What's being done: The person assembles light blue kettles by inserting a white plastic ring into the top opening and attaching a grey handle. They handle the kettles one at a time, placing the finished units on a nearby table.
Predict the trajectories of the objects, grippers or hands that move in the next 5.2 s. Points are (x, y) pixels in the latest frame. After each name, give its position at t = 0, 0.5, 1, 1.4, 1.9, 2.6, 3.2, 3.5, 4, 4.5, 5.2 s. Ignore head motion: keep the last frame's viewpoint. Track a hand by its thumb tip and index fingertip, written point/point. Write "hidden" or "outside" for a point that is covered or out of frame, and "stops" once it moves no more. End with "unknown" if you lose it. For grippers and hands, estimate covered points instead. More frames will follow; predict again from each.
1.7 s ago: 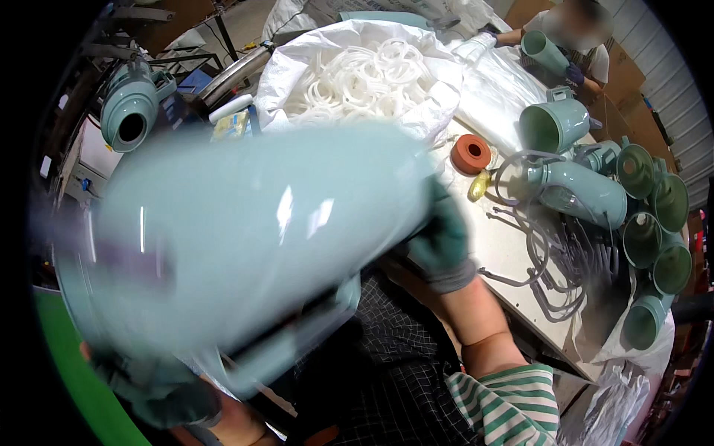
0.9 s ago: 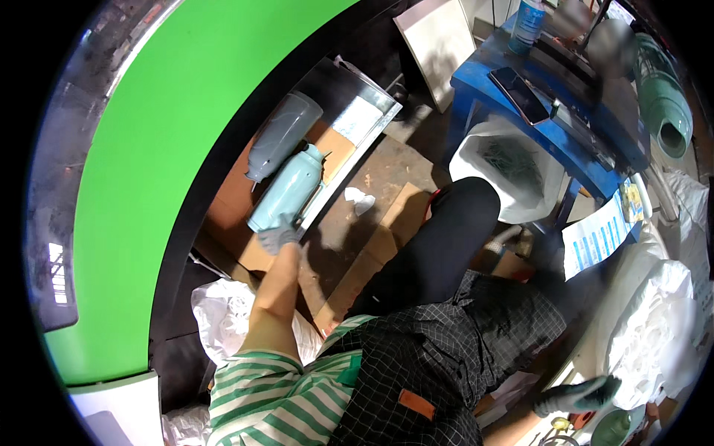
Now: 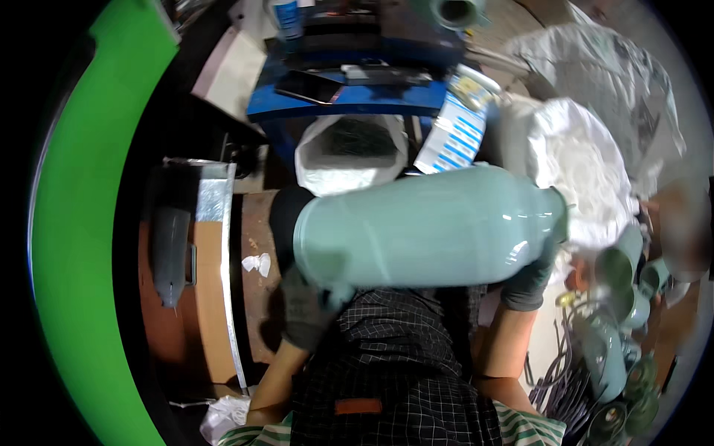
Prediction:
light blue kettle: (424, 229) (378, 264) (379, 271) (384, 275) (382, 278) (376, 195) (402, 267) (410, 264) (392, 247) (396, 237) (406, 244)
white plastic ring: hidden hidden hidden hidden hidden hidden hidden hidden (399, 238) (401, 232) (416, 264)
left hand: (337, 295)/(317, 261) (396, 307)/(398, 278) (395, 313)/(395, 292) (388, 317)/(397, 302) (388, 329)/(397, 306) (390, 244)/(370, 184) (427, 308)/(430, 259) (432, 285)/(430, 245) (395, 277)/(389, 247) (410, 274)/(400, 228) (379, 253)/(393, 231)
right hand: (557, 233)/(533, 191) (381, 282)/(390, 240) (379, 307)/(380, 248) (391, 308)/(378, 251) (396, 318)/(371, 261) (385, 237)/(378, 168) (586, 180)/(593, 186) (562, 179)/(563, 178) (407, 287)/(413, 252) (409, 284)/(411, 264) (435, 264)/(434, 236)

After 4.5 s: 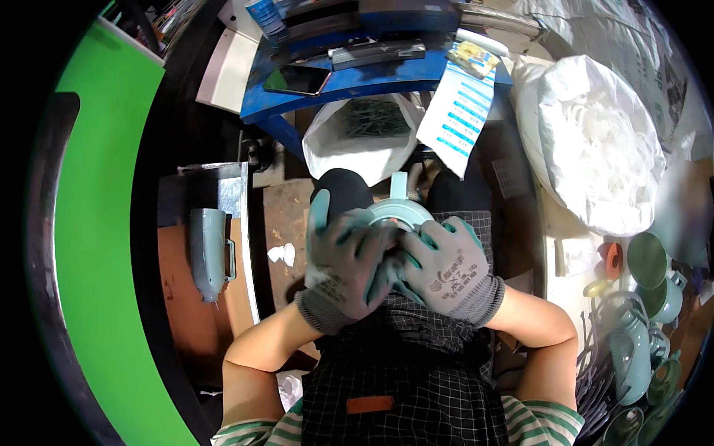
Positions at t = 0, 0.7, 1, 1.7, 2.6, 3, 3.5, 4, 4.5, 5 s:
light blue kettle: (395, 229) (406, 236) (404, 240) (404, 240) (414, 255) (411, 254) (506, 210) (575, 52) outside outside
light blue kettle: outside outside outside outside outside outside outside (388, 70) (395, 272) (414, 263)
white plastic ring: (390, 226) (408, 261) hidden hidden hidden hidden hidden hidden hidden hidden
left hand: (402, 273)/(389, 223) (373, 248)/(387, 224) (426, 161)/(434, 136) (450, 112)/(446, 106) (358, 233)/(359, 225) (345, 239)/(330, 222) (445, 96)/(437, 56) (384, 216)/(374, 208) (393, 310)/(395, 303) (380, 312)/(378, 298)
right hand: (403, 282)/(403, 262) (423, 264)/(422, 232) (480, 110)/(473, 104) (485, 121)/(482, 109) (453, 355)/(502, 282) (448, 352)/(496, 285) (535, 349)/(563, 279) (638, 181)/(636, 131) outside (504, 209)/(540, 167)

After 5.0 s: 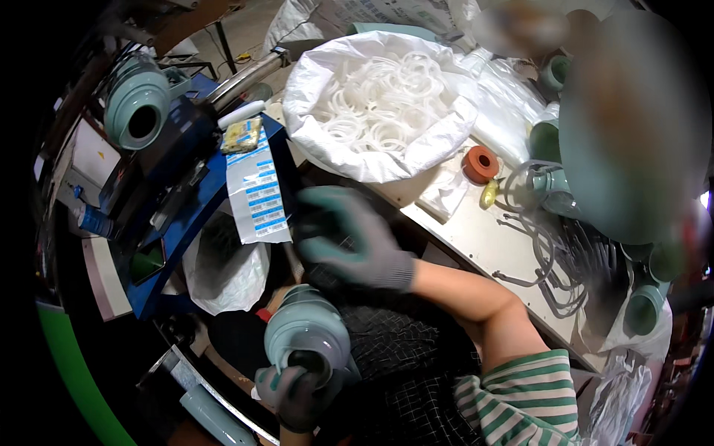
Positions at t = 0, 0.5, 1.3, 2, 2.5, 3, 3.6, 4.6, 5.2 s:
light blue kettle: (307, 334) (313, 332) (280, 351) (314, 364) (308, 372) (298, 375) (408, 65) (503, 123) (503, 123)
light blue kettle: (214, 415) (214, 415) (214, 415) (214, 415) (214, 415) (214, 415) (214, 415) (206, 414) (189, 377)
curved grey handle: hidden hidden (142, 308) (242, 325) (213, 285) (210, 309) hidden hidden hidden
left hand: (330, 381)/(314, 375) (323, 369)/(308, 372) (172, 362)/(173, 348) (261, 370)/(267, 343) (227, 362)/(220, 348) (343, 416)/(304, 393) (222, 364)/(230, 358) (229, 443)/(227, 433) (275, 402)/(244, 406)
right hand: (311, 250)/(311, 193) (550, 245)/(559, 248) (323, 380)/(287, 353) (362, 367)/(334, 337) (290, 290)/(257, 260) (291, 317)/(256, 286) (433, 154)/(443, 127) (356, 160)/(344, 141) (287, 396)/(230, 364)

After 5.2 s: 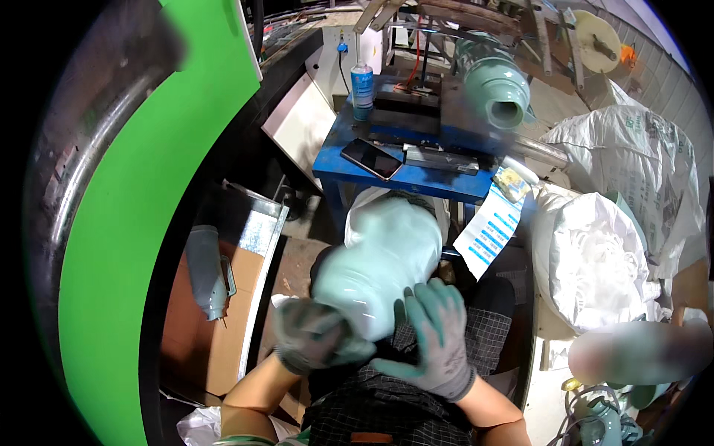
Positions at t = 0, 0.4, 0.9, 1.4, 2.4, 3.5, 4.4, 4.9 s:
light blue kettle: (377, 265) (410, 312) (410, 318) (408, 274) (456, 339) (428, 320) (431, 311) (419, 323)
left hand: (354, 341)/(340, 317) (408, 350)/(416, 331) (407, 358)/(414, 338) (414, 316)/(405, 276) (440, 388)/(455, 339) (419, 353)/(427, 328) (404, 321)/(418, 305) (452, 287)/(459, 269)
right hand: (386, 352)/(409, 296) (388, 346)/(418, 301) (397, 341)/(412, 303) (403, 310)/(414, 261) (578, 236)/(584, 241) (430, 363)/(434, 338) (420, 348)/(419, 331) (504, 256)/(507, 245)

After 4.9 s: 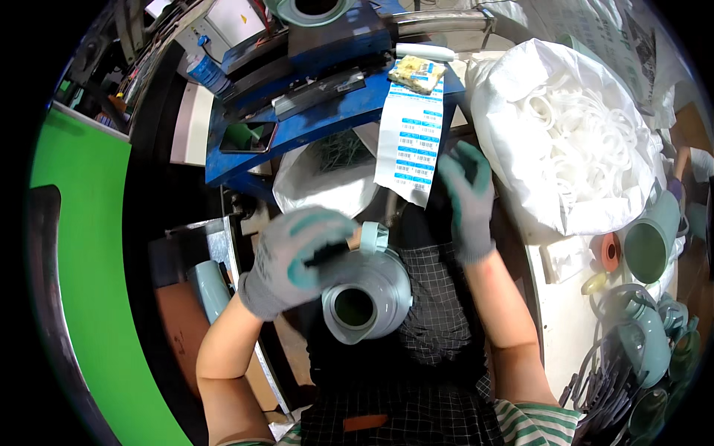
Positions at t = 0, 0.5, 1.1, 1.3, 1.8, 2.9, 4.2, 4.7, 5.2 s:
light blue kettle: (310, 9) (310, 9) (310, 9) (310, 9) (310, 9) (322, 6) (382, 317) (391, 316) (387, 305)
light blue kettle: (366, 294) (366, 294) (366, 294) (389, 291) (374, 296) (572, 93) outside stops
curved grey handle: hidden hidden hidden hidden hidden hidden hidden (652, 279) (223, 162)
small barcode sticker: hidden hidden (358, 249) (351, 256) (330, 277) hidden hidden hidden hidden
left hand: (356, 259)/(353, 234) (423, 122)/(422, 107) (365, 264)/(363, 253) (429, 345)/(434, 334) (317, 283)/(317, 279) (374, 141)/(350, 101) (350, 336)/(334, 332) (326, 344)/(312, 329) (232, 266)/(219, 244)
right hand: (435, 172)/(440, 153) (421, 120)/(424, 111) (479, 312)/(456, 297) (464, 362)/(459, 317) (430, 384)/(472, 314) (630, 257)/(639, 193) (602, 332)/(612, 336) (581, 323)/(599, 313) (343, 370)/(334, 317)

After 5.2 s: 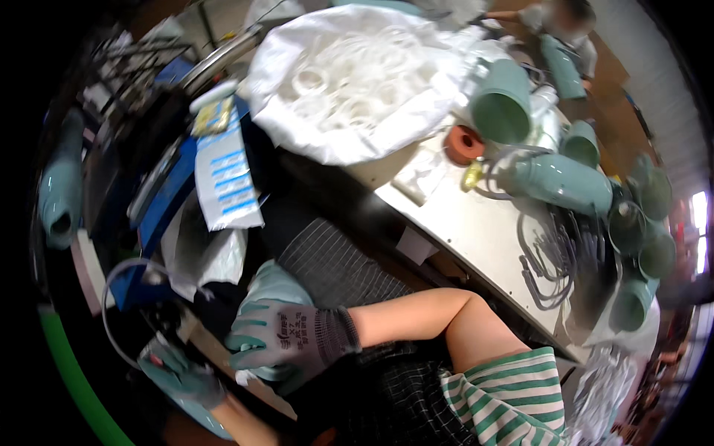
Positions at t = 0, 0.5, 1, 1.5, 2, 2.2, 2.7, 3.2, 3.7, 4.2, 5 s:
light blue kettle: (273, 312) (311, 317) (284, 326) (291, 336) (282, 355) (282, 362) (236, 368) (475, 9) (493, 66) (493, 66) hidden
light blue kettle with grey handle: (558, 184) (558, 184) (558, 184) (558, 184) (558, 184) (558, 184) (558, 184) (558, 184) (569, 185) (588, 165) hidden
curved grey handle: (114, 277) (179, 241) (463, 361) (174, 238) (203, 252) (197, 258) (112, 390) hidden hidden hidden hidden
left hand: (164, 355)/(149, 345) (205, 289)/(215, 297) (368, 392)/(351, 388) (189, 303)/(206, 316) (272, 384)/(250, 352) (282, 389)/(256, 358) (186, 416)/(143, 393) (175, 361)/(138, 296) (205, 290)/(197, 258) (235, 291)/(236, 270) (214, 375)/(209, 380)
right hand: (279, 386)/(232, 343) (336, 339)/(301, 274) (330, 352)/(308, 311) (290, 273)/(271, 213) (265, 258)/(233, 233) (256, 267)/(226, 246) (298, 239)/(301, 204) (519, 44)/(493, 20) (488, 143)/(513, 149) (550, 197)/(562, 190) (336, 297)/(321, 283)

